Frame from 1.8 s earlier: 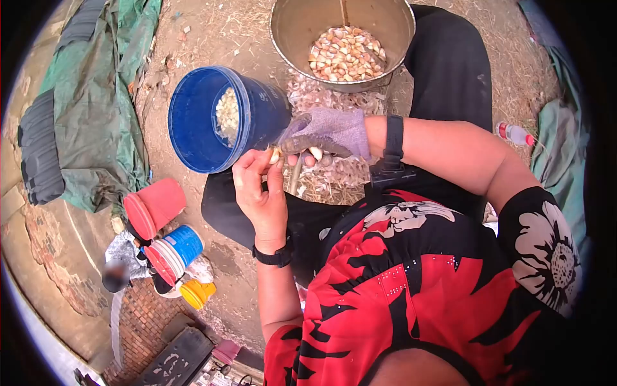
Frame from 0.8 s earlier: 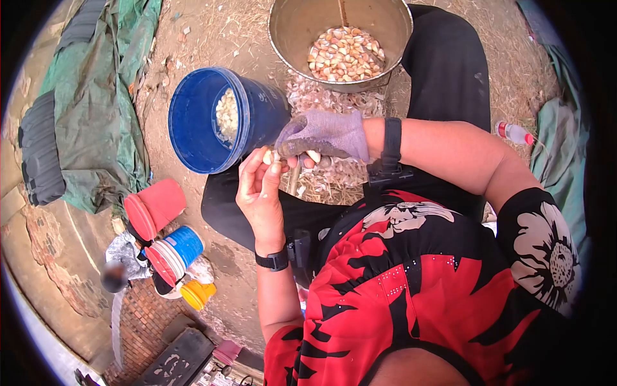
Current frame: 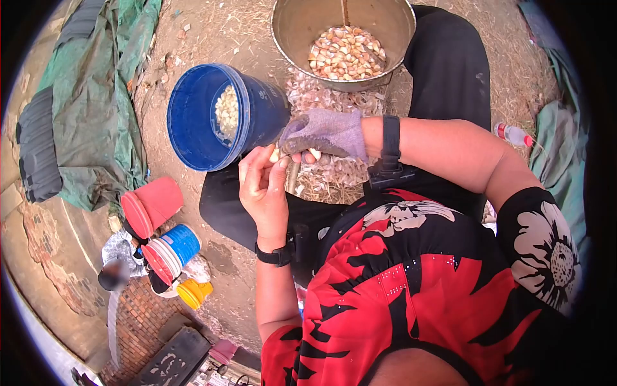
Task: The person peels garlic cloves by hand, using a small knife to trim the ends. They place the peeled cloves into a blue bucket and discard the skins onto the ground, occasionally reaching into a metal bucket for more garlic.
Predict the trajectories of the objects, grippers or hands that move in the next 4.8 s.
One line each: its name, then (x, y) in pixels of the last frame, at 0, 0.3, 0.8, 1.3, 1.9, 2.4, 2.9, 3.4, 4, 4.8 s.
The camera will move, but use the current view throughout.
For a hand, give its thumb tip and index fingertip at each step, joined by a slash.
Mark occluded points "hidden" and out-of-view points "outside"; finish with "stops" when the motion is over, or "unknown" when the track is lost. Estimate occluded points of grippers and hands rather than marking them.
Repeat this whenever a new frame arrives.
garlic clove: (276, 154) (261, 163) (274, 159) (275, 158) (273, 164) (283, 165) (274, 168) (271, 161) (273, 153) (263, 158)
left hand: (283, 161)/(273, 146) (256, 169)/(251, 154) (279, 166)/(269, 154) (281, 165)/(271, 153) (269, 171)/(265, 156) (283, 171)/(280, 154) (274, 171)/(264, 157) (271, 170)/(256, 159) (273, 160)/(279, 152) (259, 165)/(260, 149)
right hand: (285, 144)/(286, 153) (297, 152)/(296, 148) (288, 150)/(285, 158) (285, 149)/(284, 156) (287, 150)/(285, 159) (291, 156)/(293, 162) (288, 152)/(293, 159) (292, 144)/(284, 156) (283, 143)/(280, 148) (280, 137)/(290, 149)

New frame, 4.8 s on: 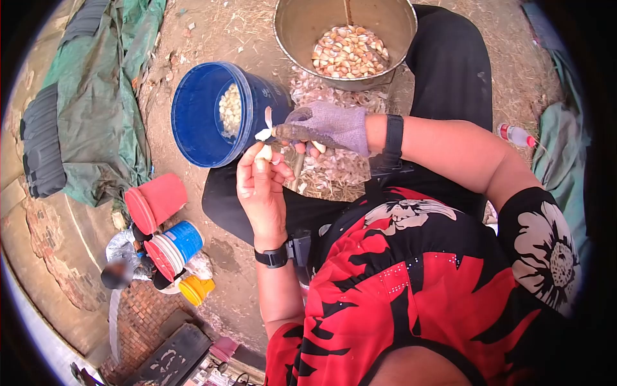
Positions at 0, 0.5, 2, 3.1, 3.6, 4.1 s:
garlic clove: (264, 153) (271, 156) (265, 175) (263, 180) hidden hidden
garlic clove: (319, 147) hidden (277, 150) (275, 157) (283, 158) (272, 159)
left hand: (260, 160)/(261, 145) (282, 157)/(281, 150) (282, 156)/(276, 149) (274, 165)/(268, 153) (277, 167)/(277, 153) (277, 161)/(277, 152)
right hand: (280, 133)/(291, 146) (280, 146)/(287, 154) (284, 133)/(281, 147) (287, 146)/(287, 158) (289, 146)/(294, 156) (284, 154)/(288, 161)

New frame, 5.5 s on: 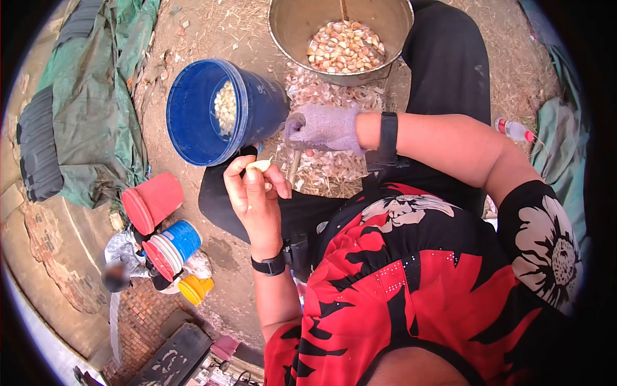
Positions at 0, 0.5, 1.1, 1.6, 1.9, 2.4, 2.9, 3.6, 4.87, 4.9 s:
garlic clove: (268, 186) (272, 181) (275, 176) (196, 127) hidden hidden hidden hidden hidden hidden
garlic clove: (258, 166) (271, 155) (272, 153) (191, 107) hidden hidden hidden hidden hidden hidden
garlic clove: hidden hidden hidden (293, 125) (291, 118) (269, 140) (275, 147) (274, 145) (276, 155) (276, 156)
left hand: (252, 171)/(253, 157) (269, 160)/(267, 152) (260, 155)/(276, 137) (184, 125)/(168, 114) (293, 135)/(286, 118) (274, 149)/(269, 137) (271, 156)/(269, 141) (274, 155)/(270, 141) (273, 161)/(270, 143) (273, 161)/(270, 144)
right hand: (284, 146)/(286, 150) (283, 145)/(280, 152) (281, 148)/(277, 159) (281, 93)/(285, 117) (289, 93)/(287, 113) (283, 117)/(278, 128) (284, 140)/(286, 149) (282, 138)/(284, 146) (285, 147)/(286, 153) (285, 147)/(286, 153)

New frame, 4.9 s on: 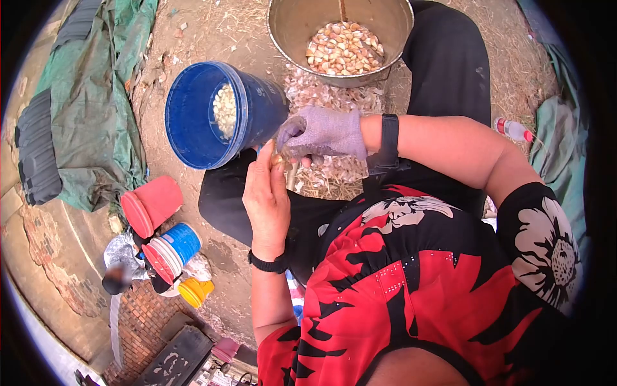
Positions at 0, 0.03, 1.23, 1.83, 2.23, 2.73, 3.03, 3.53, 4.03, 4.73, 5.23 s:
garlic clove: (278, 159) (278, 160) (268, 156) (269, 163) (260, 161) (277, 149) (271, 147) (267, 149) (271, 144) (272, 142) (270, 138)
left hand: (275, 164)/(272, 147) (275, 165)/(271, 148) (264, 161)/(264, 150) (260, 166)/(270, 148) (263, 167)/(257, 154) (278, 157)/(272, 146) (270, 153)/(261, 142) (263, 155)/(259, 144) (274, 152)/(266, 144) (273, 153)/(268, 146) (266, 147)/(259, 135)
right hand: (287, 151)/(288, 156) (287, 150)/(287, 157) (283, 147)/(279, 152) (289, 161)/(287, 165) (285, 153)/(290, 153) (285, 143)/(285, 147) (282, 146)/(284, 147) (284, 142)/(280, 145) (282, 140)/(280, 142) (286, 128)/(279, 144) (280, 138)/(282, 147)

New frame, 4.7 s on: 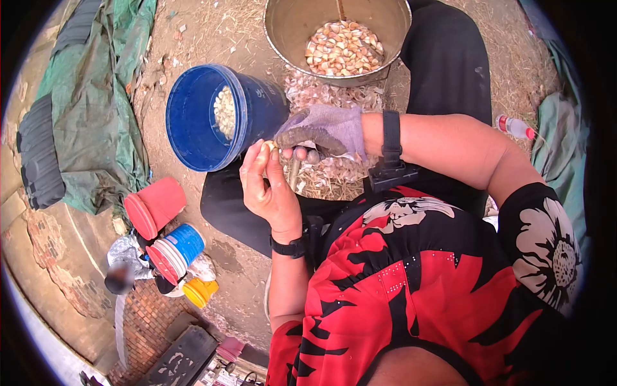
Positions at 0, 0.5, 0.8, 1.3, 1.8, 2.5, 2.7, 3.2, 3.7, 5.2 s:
garlic clove: (270, 146) (268, 141) (270, 150) (256, 156) (267, 153) (271, 155) (270, 159) (266, 169) (262, 179) hidden
garlic clove: hidden hidden hidden hidden hidden hidden hidden (295, 139) (268, 154) (279, 164)
left hand: (272, 156)/(266, 149) (265, 150)/(257, 139) (266, 156)/(253, 141) (252, 163)/(246, 144) (268, 158)/(259, 147) (261, 162)/(269, 144) (263, 155)/(284, 147) (269, 157)/(278, 152) (274, 160)/(270, 154) (281, 169)/(276, 154)
right hand: (284, 132)/(277, 146) (278, 141)/(280, 150) (286, 147)/(291, 151) (285, 151)/(282, 150) (280, 153)/(275, 153) (279, 154)/(278, 154) (280, 164)/(280, 167) (282, 111)/(268, 128) (288, 136)/(296, 133) (286, 159)/(288, 163)

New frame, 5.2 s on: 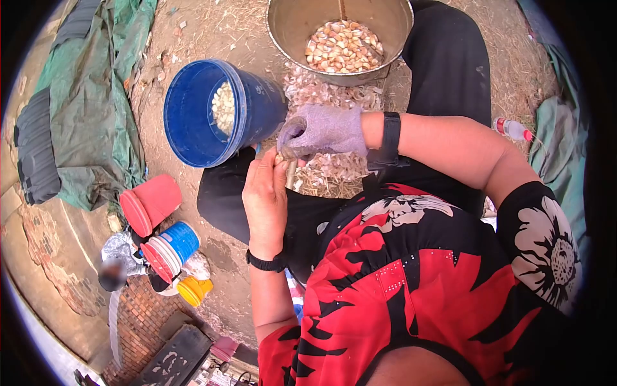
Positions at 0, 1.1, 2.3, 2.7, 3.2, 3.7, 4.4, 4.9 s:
garlic clove: hidden (262, 177) (241, 168) (218, 152) (269, 160) (270, 163) (274, 158) (272, 158)
garlic clove: (279, 158) (272, 157) (234, 152) (213, 133) (276, 144) (279, 149) (281, 144) (279, 143)
left hand: (280, 163)/(276, 148) (273, 162)/(267, 157) (227, 155)/(229, 136) (202, 139)/(210, 124) (266, 142)/(268, 140) (267, 144)/(272, 144) (270, 137)/(275, 142) (266, 139)/(271, 143)
right hand: (286, 153)/(288, 157) (283, 146)/(280, 155) (293, 171)/(293, 176) (289, 155)/(293, 148) (284, 143)/(280, 140) (287, 143)/(284, 147) (287, 140)/(286, 143) (284, 137)/(283, 143)

